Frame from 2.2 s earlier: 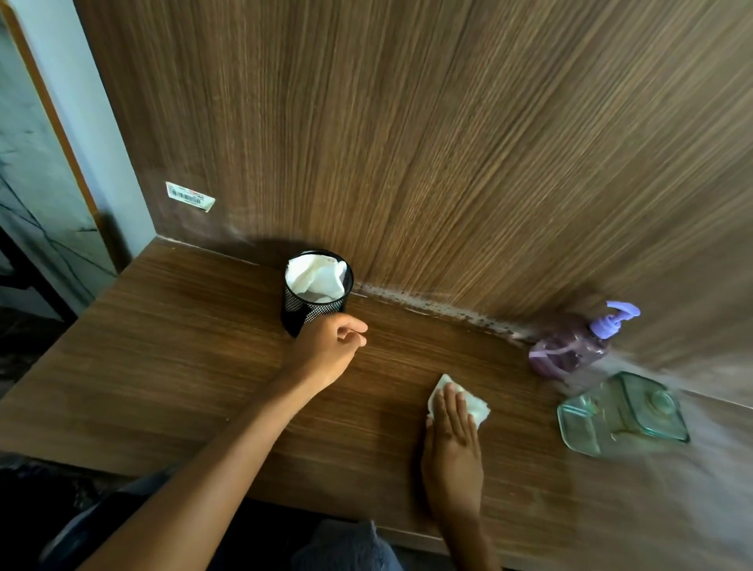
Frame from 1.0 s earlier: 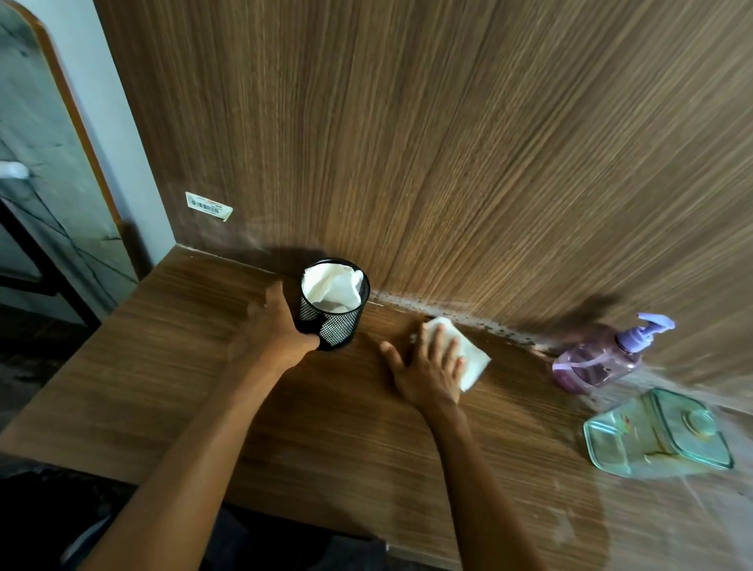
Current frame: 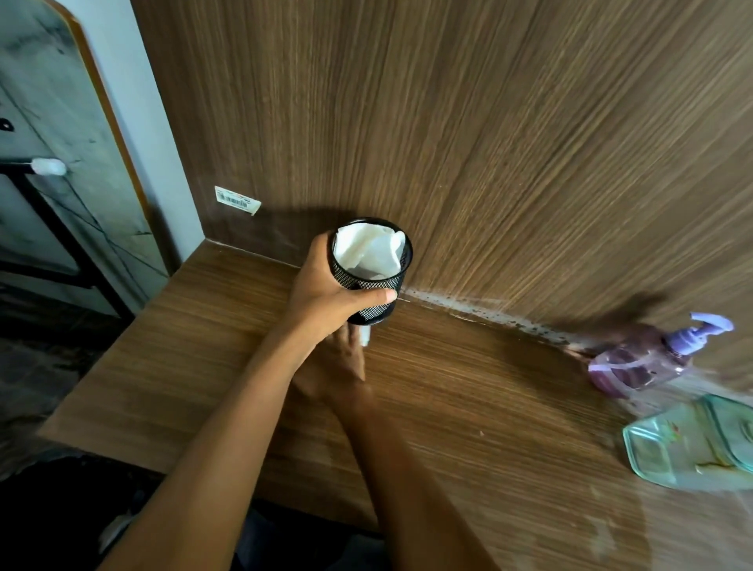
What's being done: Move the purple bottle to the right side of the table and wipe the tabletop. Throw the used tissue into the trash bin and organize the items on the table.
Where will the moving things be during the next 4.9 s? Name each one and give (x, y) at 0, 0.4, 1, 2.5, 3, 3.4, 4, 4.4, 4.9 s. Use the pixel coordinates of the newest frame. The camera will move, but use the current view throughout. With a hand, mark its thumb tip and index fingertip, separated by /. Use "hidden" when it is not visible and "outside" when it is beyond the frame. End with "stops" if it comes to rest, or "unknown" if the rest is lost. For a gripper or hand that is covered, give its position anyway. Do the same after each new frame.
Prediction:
white folded tissue: (362, 336) (518, 403) (295, 383) (548, 396) (554, 452) (374, 443) (510, 469) (403, 406) (364, 367)
black mesh tissue holder: (369, 267) (373, 301) (377, 306) (379, 303) (380, 307) (380, 307) (374, 311) stops
left hand: (392, 296)/(347, 237) (393, 329)/(356, 274) (396, 335)/(357, 279) (397, 330)/(362, 269) (399, 334)/(362, 277) (397, 336)/(358, 279) (350, 349)/(324, 311) (373, 431)/(397, 417) (308, 426)/(280, 443)
right hand: (283, 349)/(305, 306) (465, 419)/(499, 378) (255, 449)/(254, 389) (491, 379)/(527, 362) (508, 461)/(528, 425) (351, 469)/(353, 446) (502, 512)/(491, 484) (409, 486)/(412, 452) (324, 473)/(317, 419)

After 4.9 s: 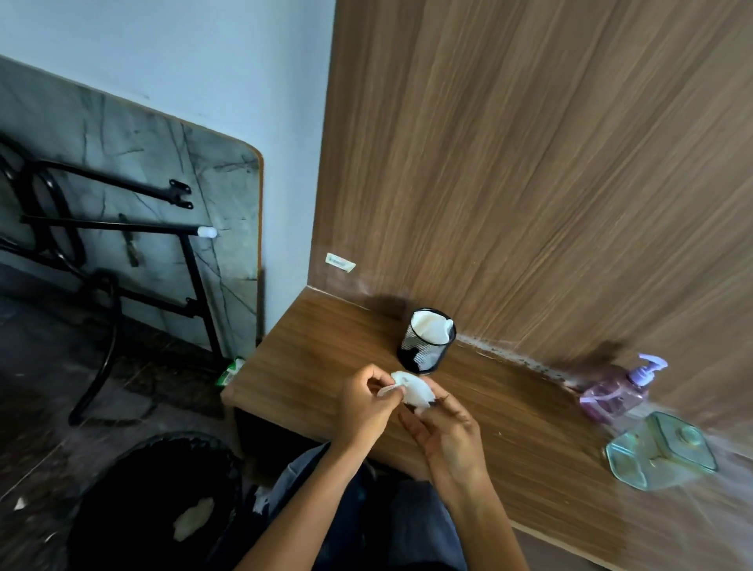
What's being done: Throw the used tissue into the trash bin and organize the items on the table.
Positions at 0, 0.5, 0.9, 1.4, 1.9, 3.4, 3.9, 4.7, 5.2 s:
white folded tissue: (409, 389) (294, 388) (186, 459) (180, 473) (188, 497) stops
clear green square bottle: (660, 452) (660, 452) hidden hidden hidden (652, 442) (499, 387) (263, 353) (131, 390)
left hand: (405, 388)/(395, 389) (266, 393)/(254, 382) (154, 454)/(142, 445) (143, 459)/(127, 454) (213, 371)/(217, 365) (481, 413)/(493, 404) (512, 421)/(481, 351) (291, 385)/(243, 317) (159, 410)/(112, 370)
right hand: (415, 413)/(411, 382) (275, 399)/(254, 384) (160, 457)/(145, 446) (191, 457)/(175, 457) (225, 403)/(200, 396) (634, 432)/(694, 443) (482, 397)/(522, 378) (298, 369)/(284, 335) (207, 366)/(223, 319)

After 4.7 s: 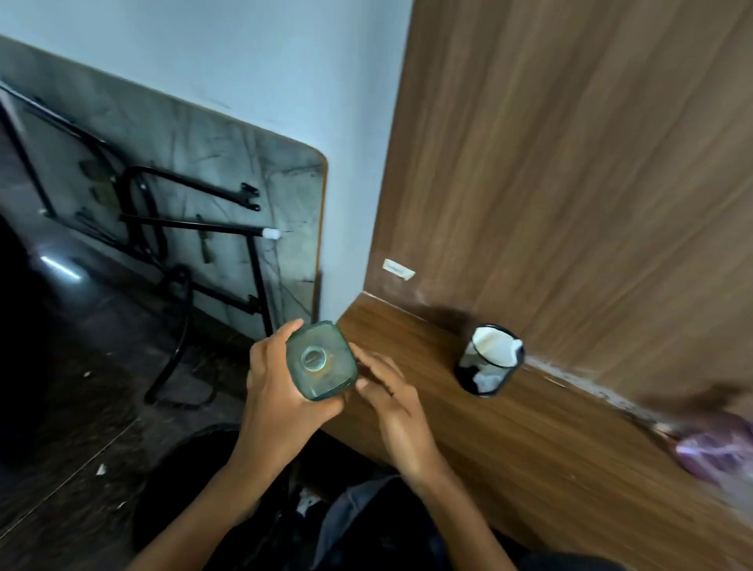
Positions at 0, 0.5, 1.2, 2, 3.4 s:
clear green square bottle: (321, 361) (190, 381) (211, 454) (234, 521) (248, 507)
left hand: (347, 399)/(305, 323) (220, 407)/(182, 363) (230, 462)/(190, 447) (236, 530)/(216, 517) (239, 543)/(228, 498)
right hand: (356, 383)/(344, 346) (266, 367)/(284, 321) (262, 369)/(280, 379) (263, 365)/(279, 373) (268, 366)/(283, 377)

